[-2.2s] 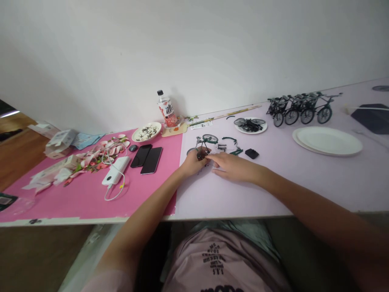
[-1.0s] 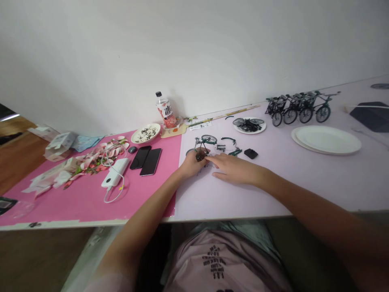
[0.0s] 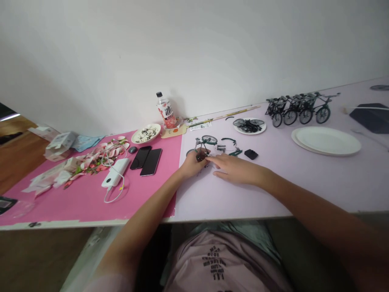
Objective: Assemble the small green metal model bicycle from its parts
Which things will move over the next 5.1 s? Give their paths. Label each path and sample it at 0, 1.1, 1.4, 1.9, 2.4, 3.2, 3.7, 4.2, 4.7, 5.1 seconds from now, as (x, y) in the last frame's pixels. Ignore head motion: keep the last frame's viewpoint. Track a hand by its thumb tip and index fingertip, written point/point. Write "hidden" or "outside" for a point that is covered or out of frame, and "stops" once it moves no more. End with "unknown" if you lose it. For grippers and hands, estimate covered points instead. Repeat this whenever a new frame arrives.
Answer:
small thin screwdriver: hidden (219, 164) (219, 160) (224, 138) (225, 142) (219, 156) (219, 157) (220, 156) (219, 156) (220, 153)
right hand: (214, 172)/(205, 160) (212, 163)/(202, 162) (214, 158)/(205, 158) (222, 141)/(216, 129) (218, 143)/(217, 143) (213, 156)/(209, 155) (212, 157)/(208, 156) (215, 160)/(211, 159) (213, 157)/(209, 160) (211, 154)/(211, 158)

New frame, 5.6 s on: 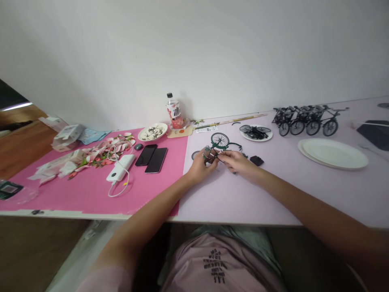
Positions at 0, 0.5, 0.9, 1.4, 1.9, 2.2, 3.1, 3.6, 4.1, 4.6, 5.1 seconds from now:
partly assembled green model bicycle: (211, 151) (207, 148) (205, 147) (205, 148) (205, 148) (203, 148) (206, 149) stops
small thin screwdriver: (226, 155) (225, 151) (226, 151) (225, 153) (225, 152) (226, 145) (225, 148) (228, 149) (230, 143) (228, 147) (228, 146)
left hand: (219, 161)/(219, 157) (215, 157)/(213, 151) (214, 156)/(211, 149) (214, 157)/(212, 151) (215, 156)/(212, 151) (215, 155)/(211, 150) (218, 158)/(214, 154) stops
right hand: (216, 156)/(219, 159) (220, 150)/(219, 156) (220, 153)/(217, 154) (220, 154)/(215, 154) (219, 153)/(217, 154) (226, 146)/(229, 152) (219, 160)/(230, 157) (219, 160)/(227, 157) (217, 157)/(232, 153) (220, 157)/(228, 154) (223, 158)/(232, 154)

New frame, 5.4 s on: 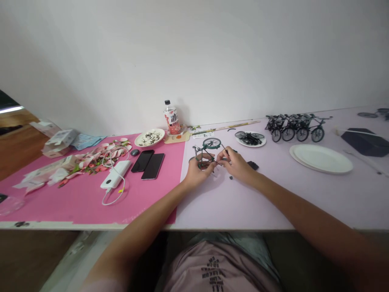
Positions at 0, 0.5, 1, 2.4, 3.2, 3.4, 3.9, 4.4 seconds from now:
left hand: (218, 163)/(213, 159) (217, 162)/(212, 159) (218, 163)/(213, 159) (222, 167)/(221, 164) (218, 167)/(218, 168) (217, 163)/(216, 168) (214, 156)/(218, 160) (216, 158)/(214, 154)

